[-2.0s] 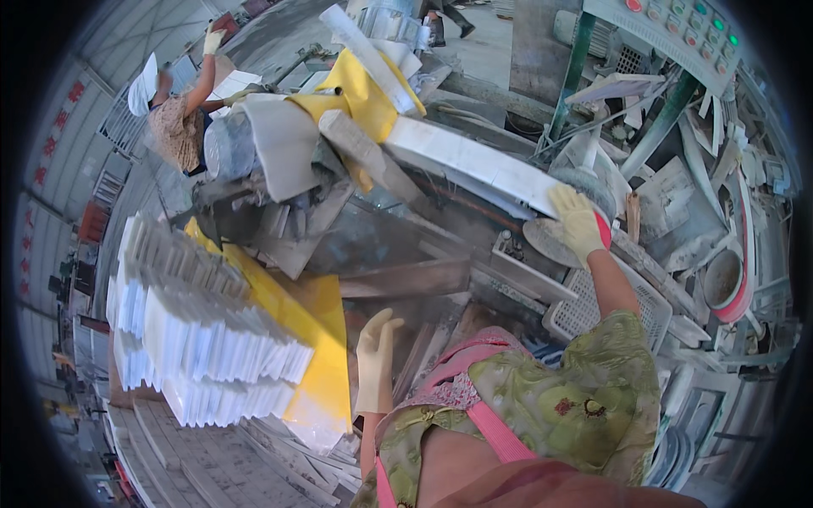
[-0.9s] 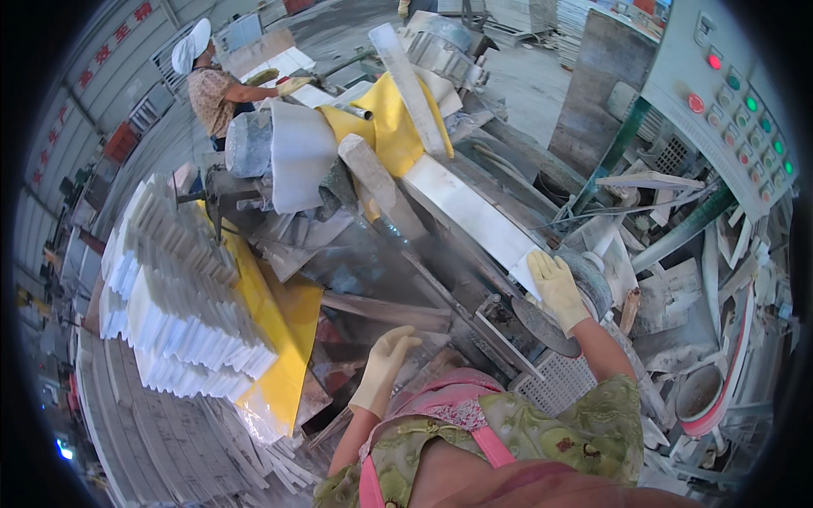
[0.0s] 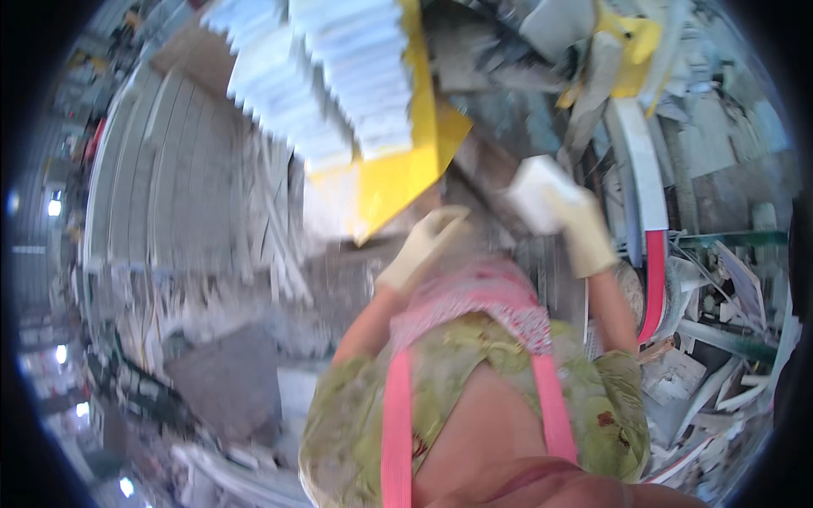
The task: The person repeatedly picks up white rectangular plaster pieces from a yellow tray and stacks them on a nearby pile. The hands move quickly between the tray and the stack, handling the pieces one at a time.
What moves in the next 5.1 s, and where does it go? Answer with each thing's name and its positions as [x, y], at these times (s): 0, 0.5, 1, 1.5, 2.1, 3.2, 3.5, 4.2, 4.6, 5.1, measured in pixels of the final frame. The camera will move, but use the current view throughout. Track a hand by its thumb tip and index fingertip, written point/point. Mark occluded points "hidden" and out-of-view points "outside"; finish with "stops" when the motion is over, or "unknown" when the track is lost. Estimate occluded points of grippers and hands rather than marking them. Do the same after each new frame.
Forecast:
white tile bundle with dark marks: [540, 193] [331, 187] [333, 199] [327, 199] [334, 196] [336, 198] [337, 193] [349, 182] [355, 179] [346, 182]
white square tile: hidden hidden hidden hidden [650, 221] [655, 186] [634, 178] [377, 175] hidden hidden
left hand: [460, 227]/[464, 216] [347, 176]/[344, 180] [336, 182]/[330, 176] [327, 188]/[326, 180] [344, 182]/[339, 183] [349, 184]/[342, 189] [348, 179]/[341, 183] [362, 174]/[364, 181] [381, 177]/[359, 172] [383, 168]/[364, 173]
right hand: [552, 198]/[542, 197] [339, 210]/[342, 196] [634, 207]/[639, 194] [624, 225]/[643, 198] [638, 241]/[647, 209] [643, 197]/[652, 173] [635, 171]/[627, 173] [358, 195]/[359, 169] [410, 197]/[405, 170] [636, 160]/[639, 151]

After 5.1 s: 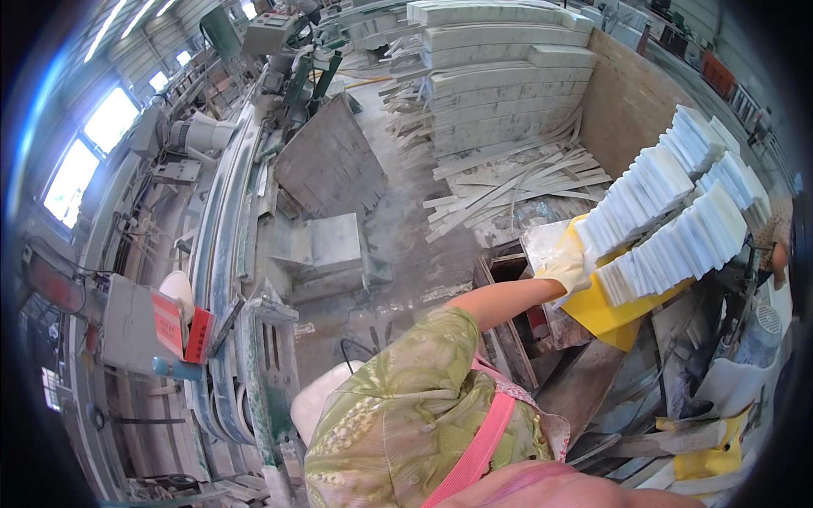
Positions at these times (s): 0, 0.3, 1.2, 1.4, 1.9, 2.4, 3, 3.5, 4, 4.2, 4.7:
white tile bundle with dark marks: [568, 254] [570, 257] [567, 267] [566, 275] [564, 270] [549, 254] [568, 267] [580, 268] [572, 260] [562, 270] [565, 268]
white square tiles: hidden hidden outside outside [624, 498] [636, 498] [603, 329] [588, 283] hidden hidden hidden
left hand: [586, 282]/[576, 268] [585, 282]/[578, 265] [580, 267]/[583, 255] [586, 271]/[578, 247] [583, 272]/[571, 237] [566, 261]/[558, 226] [586, 272]/[569, 262] [594, 287]/[576, 268] [580, 274]/[576, 243] [578, 270]/[571, 243] [575, 282]/[564, 247]
right hand: [616, 495]/[622, 497] outside outside outside/[614, 507] [615, 498]/[636, 492] [627, 497]/[639, 491] [615, 339]/[611, 335] [572, 290]/[588, 283] [639, 453]/[641, 448] [643, 483]/[647, 492] [665, 462]/[667, 479]

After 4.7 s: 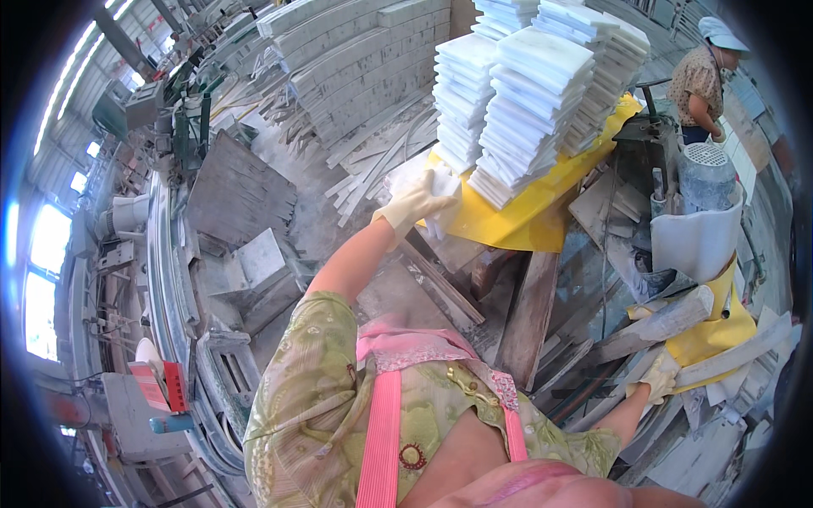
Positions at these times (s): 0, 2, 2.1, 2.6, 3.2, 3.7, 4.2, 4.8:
white square tiles: hidden [643, 393] [643, 392] [648, 384] [660, 397] [496, 234] [467, 208] [480, 219]
left hand: [451, 202]/[432, 175] [443, 182]/[434, 164] [443, 182]/[434, 165] [440, 187]/[427, 165] [447, 194]/[439, 173] [462, 203]/[451, 190] [462, 200]/[450, 180] [450, 194]/[465, 168]
right hand: [663, 351]/[676, 367] [627, 408]/[649, 402] [624, 402]/[647, 393] [636, 389]/[655, 373] [673, 397]/[682, 392] [523, 247]/[536, 230] [459, 221]/[478, 201] [461, 217]/[465, 204]

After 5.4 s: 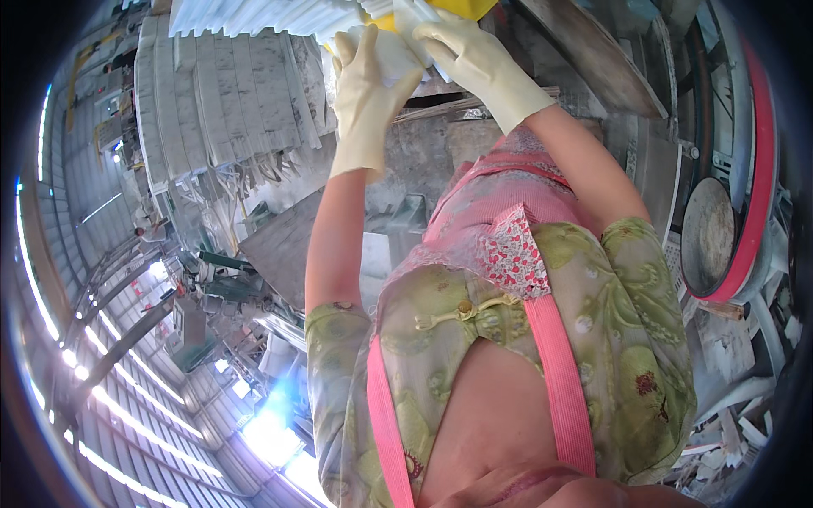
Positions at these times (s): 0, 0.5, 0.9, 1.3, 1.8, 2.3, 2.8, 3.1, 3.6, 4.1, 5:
white tile bundle with dark marks: [385, 57] [385, 56] [385, 55] [372, 53] [361, 57] [361, 56] [358, 58] [358, 57] [370, 69] [330, 98] [308, 192]
white square tiles: [414, 25] [417, 27] [420, 23] [423, 30] [390, 50] [402, 52] [402, 51] [399, 51] [409, 31] [402, 75] [365, 101]
left hand: [422, 73]/[374, 30] [414, 71]/[369, 32] [400, 65]/[368, 33] [391, 56]/[331, 54] [386, 55]/[330, 40] [389, 59]/[329, 48] [382, 62]/[329, 51] [383, 64]/[330, 48] [360, 69]/[327, 62] [310, 121]/[320, 102] [311, 207]/[313, 190]
right hand: [426, 44]/[420, 37] [425, 42]/[415, 31] [423, 43]/[414, 31] [438, 41]/[432, 7] [408, 82]/[396, 32] [427, 71]/[412, 18] [438, 83]/[415, 26] [416, 95]/[402, 20] [408, 58]/[410, 14] [439, 88]/[387, 48] [309, 202]/[286, 169]

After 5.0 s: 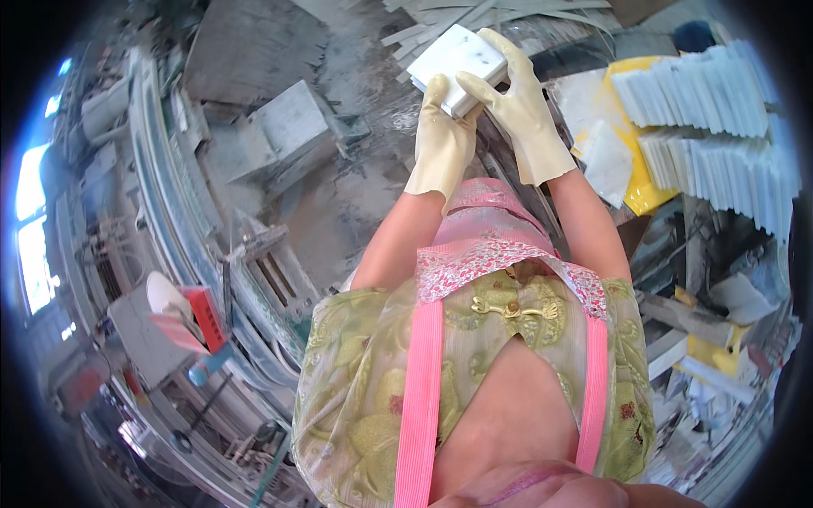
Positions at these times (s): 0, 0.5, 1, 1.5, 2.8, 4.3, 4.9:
white tile bundle with dark marks: [457, 69] [376, 104] [302, 191] [342, 128] [511, 97] [485, 101] [605, 113]
white square tiles: [606, 163] [606, 163] [606, 163] [606, 163] [629, 142] [645, 156] [646, 138]
left hand: [437, 76]/[447, 65] [397, 112]/[366, 117] [329, 174]/[289, 202] [368, 136]/[326, 145] [482, 97]/[503, 82] [456, 99]/[484, 88] [612, 128]/[589, 105]
right hand: [459, 80]/[484, 36] [410, 74]/[390, 60] [311, 142]/[296, 151] [375, 108]/[361, 93] [618, 158]/[630, 140] [631, 168]/[635, 154] [636, 142]/[652, 127]

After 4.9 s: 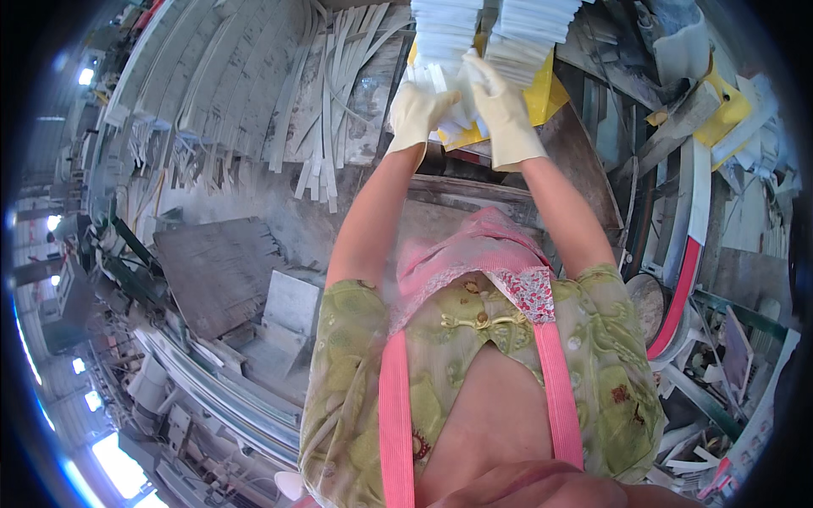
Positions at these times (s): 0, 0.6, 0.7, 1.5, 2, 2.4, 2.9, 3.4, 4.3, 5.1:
left hand: [452, 99]/[426, 103] [472, 105]/[422, 85] [468, 111]/[415, 87] [464, 113]/[397, 90] [463, 116]/[397, 91] [462, 117]/[399, 94] [463, 111]/[403, 90] [466, 109]/[403, 89] [443, 84]/[418, 76] [463, 91]/[428, 65]
right hand: [475, 84]/[470, 59] [472, 148]/[466, 73] [471, 152]/[460, 73] [455, 162]/[454, 85] [445, 158]/[450, 83] [447, 150]/[447, 81] [461, 95]/[453, 93] [471, 88]/[462, 69] [470, 156]/[467, 165] [445, 162]/[466, 144]

